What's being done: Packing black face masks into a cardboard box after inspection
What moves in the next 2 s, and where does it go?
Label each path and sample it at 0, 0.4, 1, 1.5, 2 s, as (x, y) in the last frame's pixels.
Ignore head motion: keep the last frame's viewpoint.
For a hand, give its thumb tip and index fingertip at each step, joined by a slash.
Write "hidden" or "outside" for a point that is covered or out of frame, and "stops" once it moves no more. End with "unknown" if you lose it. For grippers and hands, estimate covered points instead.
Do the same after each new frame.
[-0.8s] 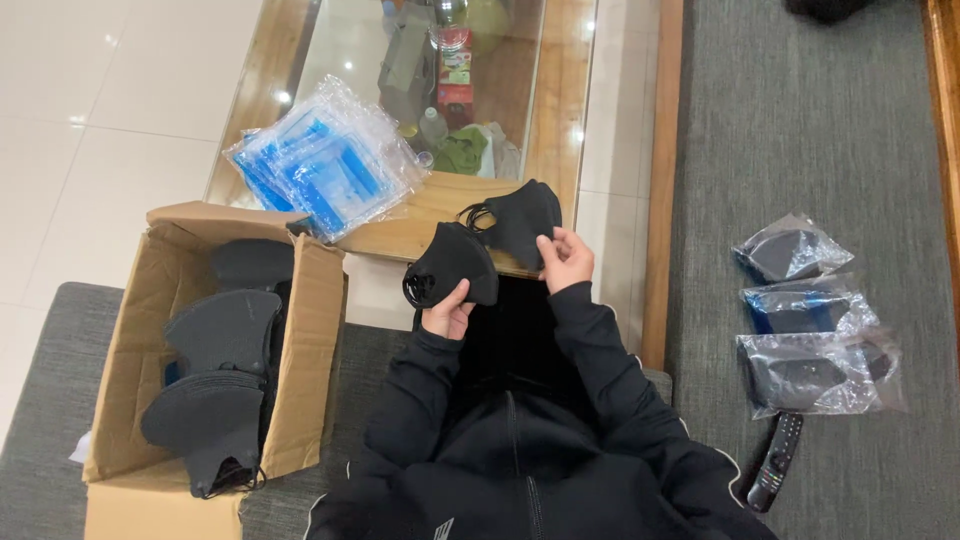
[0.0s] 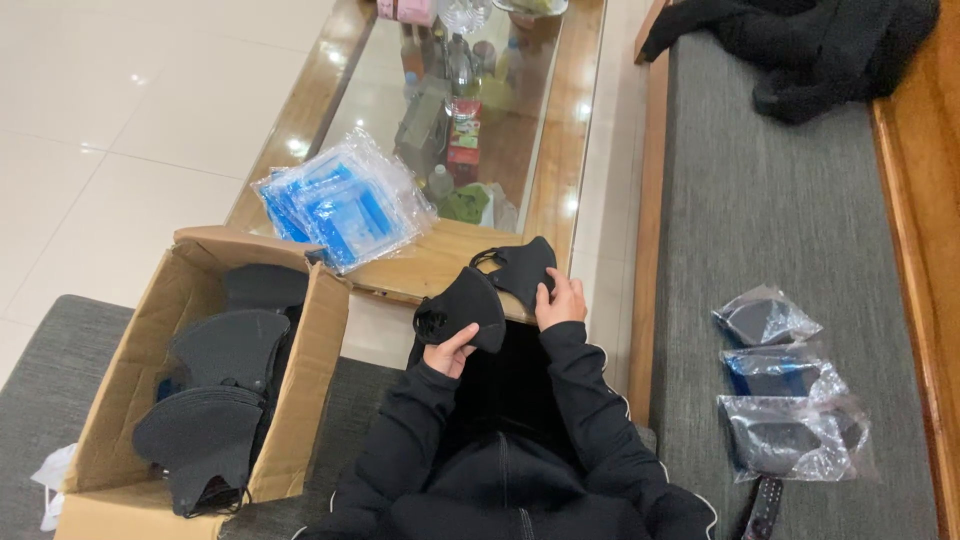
right hand: (542, 284)/(547, 272) (530, 292)/(532, 277) (500, 309)/(502, 280) (488, 320)/(498, 314) (500, 315)/(503, 305)

